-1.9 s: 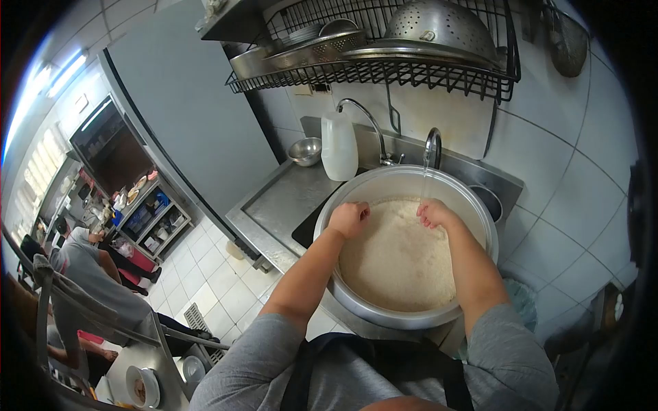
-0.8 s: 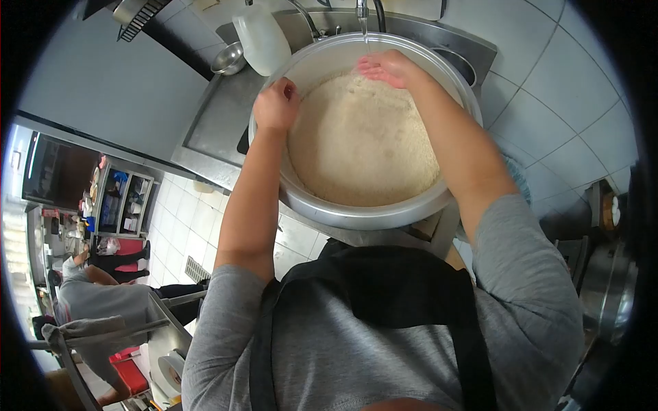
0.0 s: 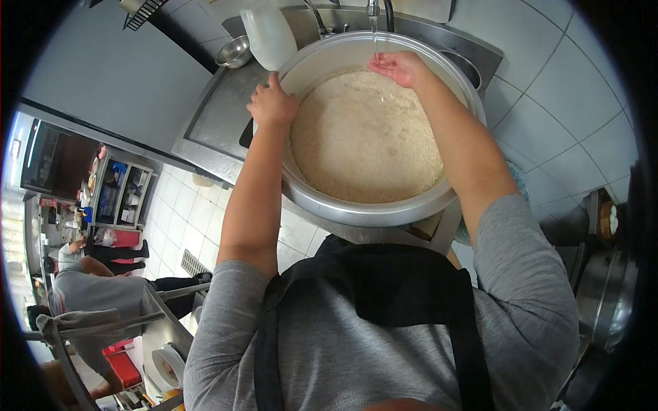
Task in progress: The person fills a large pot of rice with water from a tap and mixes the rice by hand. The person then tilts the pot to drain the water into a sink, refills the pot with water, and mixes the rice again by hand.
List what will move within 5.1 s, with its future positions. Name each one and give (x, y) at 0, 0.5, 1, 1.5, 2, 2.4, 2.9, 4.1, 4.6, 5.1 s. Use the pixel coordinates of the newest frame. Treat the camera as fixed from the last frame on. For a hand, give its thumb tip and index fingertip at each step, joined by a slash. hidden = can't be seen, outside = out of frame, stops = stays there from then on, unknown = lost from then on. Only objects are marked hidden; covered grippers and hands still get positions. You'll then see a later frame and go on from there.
large metal pot of rice: (374, 128) (374, 128) (371, 128) (371, 128) (365, 130) (365, 132) (369, 133) (351, 125) stops
left hand: (292, 97)/(273, 74) (285, 93)/(272, 75) (279, 92)/(271, 77) (277, 91)/(271, 78) (274, 95)/(267, 82) (276, 98)/(269, 83) (282, 97)/(271, 80) (278, 94)/(268, 83) (276, 99)/(270, 86) (277, 100)/(270, 86)
right hand: (383, 53)/(374, 55) (382, 52)/(374, 52) (380, 57)/(375, 60) (340, 66)/(331, 70) (334, 67)/(321, 75) (343, 86)/(338, 98) (346, 83)/(340, 90) (303, 160)/(307, 155) (365, 88)/(362, 84) (371, 192)/(348, 176)

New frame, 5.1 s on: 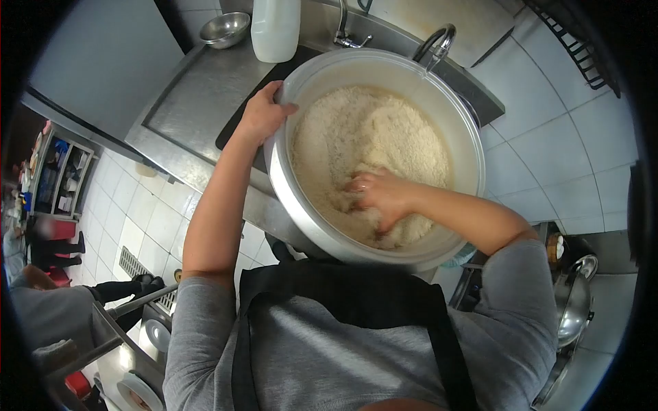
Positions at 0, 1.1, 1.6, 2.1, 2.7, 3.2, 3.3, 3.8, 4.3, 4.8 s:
left hand: (295, 107)/(281, 85) (298, 111)/(283, 91) (295, 113)/(280, 88) (302, 110)/(289, 87) (298, 126)/(287, 94) stops
right hand: (382, 229)/(357, 208) (409, 146)/(395, 163) (309, 127)/(320, 118) (412, 206)/(391, 185) (365, 164)/(368, 161) (414, 166)/(417, 162) (397, 164)/(403, 167) (344, 107)/(354, 97) (398, 130)/(403, 130) (303, 148)/(308, 142)

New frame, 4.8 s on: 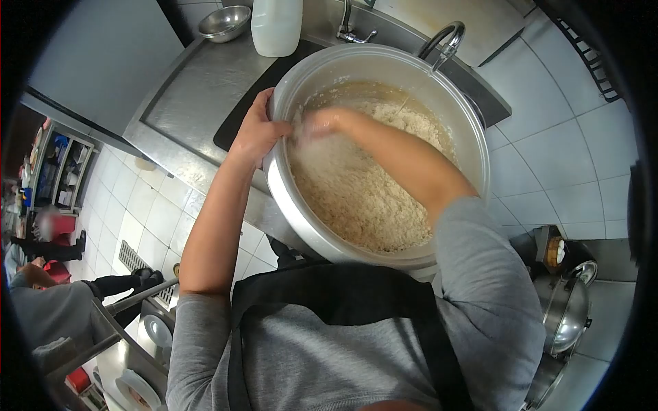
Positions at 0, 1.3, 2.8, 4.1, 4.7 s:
left hand: (291, 129)/(282, 92) (290, 129)/(273, 94) (288, 135)/(271, 102) stops
right hand: (298, 149)/(303, 142) (304, 186)/(308, 183) (399, 159)/(401, 171) (395, 118)/(396, 107) (350, 224)/(348, 206)

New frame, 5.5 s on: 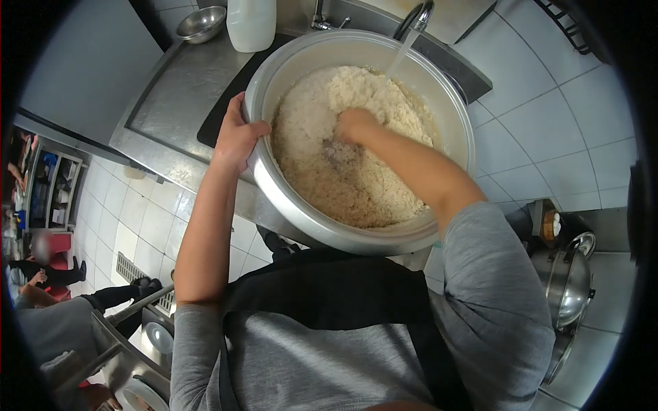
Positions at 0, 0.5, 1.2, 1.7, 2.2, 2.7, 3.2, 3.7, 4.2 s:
right hand: (344, 138)/(348, 131) (387, 151)/(391, 163) (314, 131)/(316, 106) (380, 213)/(360, 189) (358, 113)/(376, 101) (373, 147)/(372, 158) (365, 68)/(366, 69) (355, 203)/(348, 181) (357, 203)/(343, 187)

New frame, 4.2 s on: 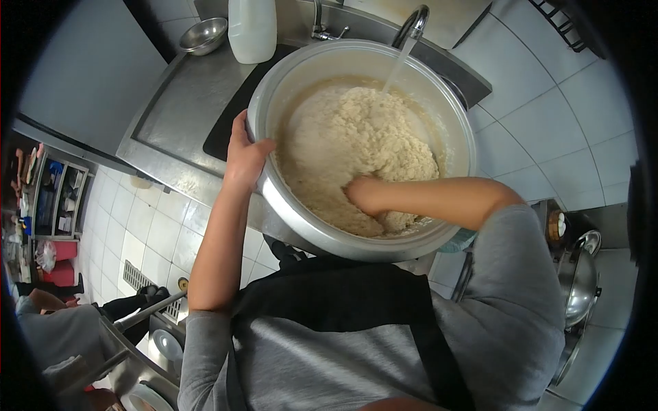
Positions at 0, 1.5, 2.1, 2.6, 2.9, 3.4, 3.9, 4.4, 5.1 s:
right hand: (361, 212)/(348, 196) (326, 89)/(341, 78) (392, 222)/(383, 198) (329, 146)/(339, 131) (387, 129)/(392, 125) (349, 121)/(356, 135) (316, 81)/(321, 84) (385, 211)/(365, 194) (328, 141)/(330, 135)

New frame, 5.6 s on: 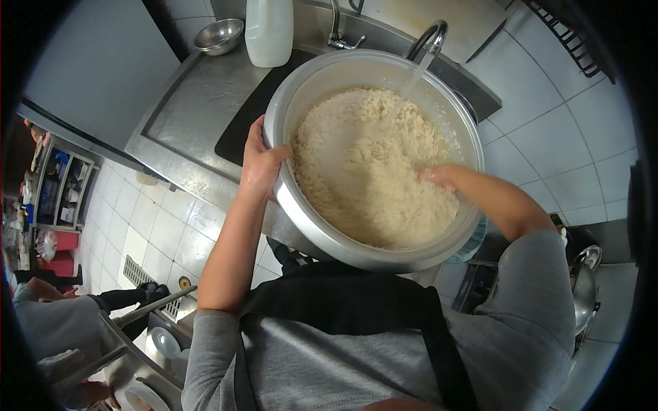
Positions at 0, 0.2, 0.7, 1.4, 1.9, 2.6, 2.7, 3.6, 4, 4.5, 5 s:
right hand: (408, 173)/(413, 178) (382, 178)/(384, 196) (353, 94)/(369, 87) (386, 238)/(375, 218) (372, 132)/(368, 127) (368, 143)/(361, 156) (372, 113)/(376, 119) (397, 204)/(381, 176) (361, 216)/(359, 205) (395, 141)/(406, 136) (366, 169)/(363, 181)

